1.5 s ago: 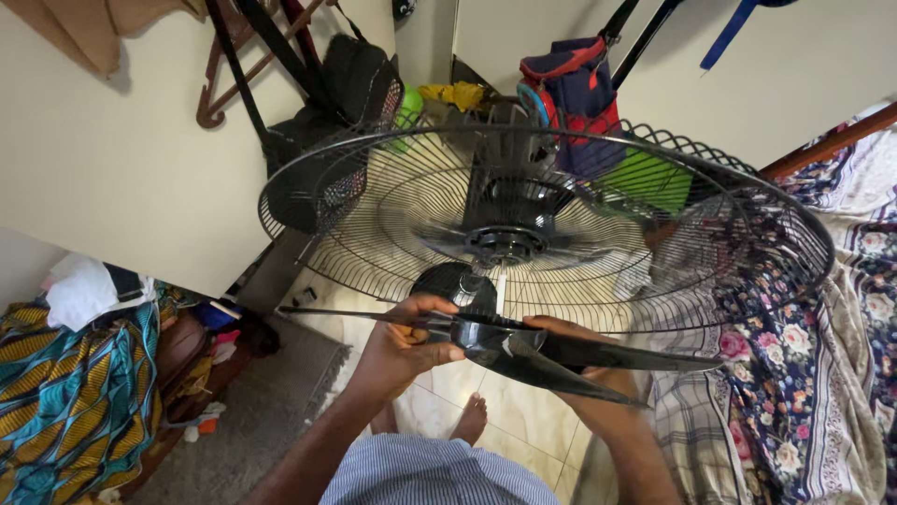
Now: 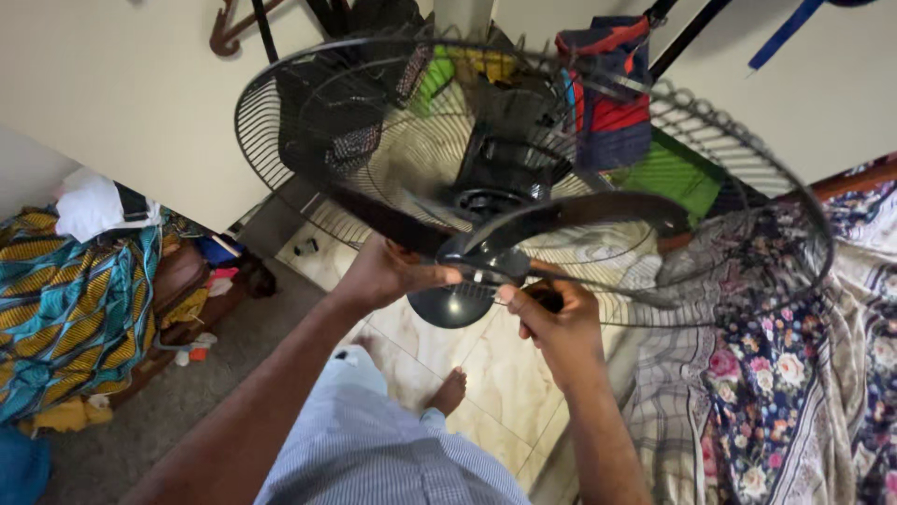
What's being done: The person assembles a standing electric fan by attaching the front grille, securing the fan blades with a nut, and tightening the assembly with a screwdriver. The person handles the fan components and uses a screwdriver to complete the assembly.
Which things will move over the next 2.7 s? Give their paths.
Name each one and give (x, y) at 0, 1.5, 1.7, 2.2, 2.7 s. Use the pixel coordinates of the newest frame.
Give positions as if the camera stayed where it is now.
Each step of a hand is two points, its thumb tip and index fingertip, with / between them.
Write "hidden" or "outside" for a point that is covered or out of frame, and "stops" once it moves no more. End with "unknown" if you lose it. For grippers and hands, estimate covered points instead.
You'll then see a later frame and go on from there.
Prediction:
black plastic fan blade: (484, 261) (482, 230) (478, 230) stops
round black blade nut: (544, 299) (490, 267) (486, 269) (481, 270) (479, 265)
left hand: (459, 280)/(459, 248) (443, 249)/(453, 227) (441, 250)/(449, 226) (438, 253)/(440, 234) (438, 254)/(437, 236)
right hand: (506, 295)/(522, 270) (491, 285)/(501, 264) (478, 288)/(504, 271) (459, 283)/(496, 279) (460, 271)/(495, 271)

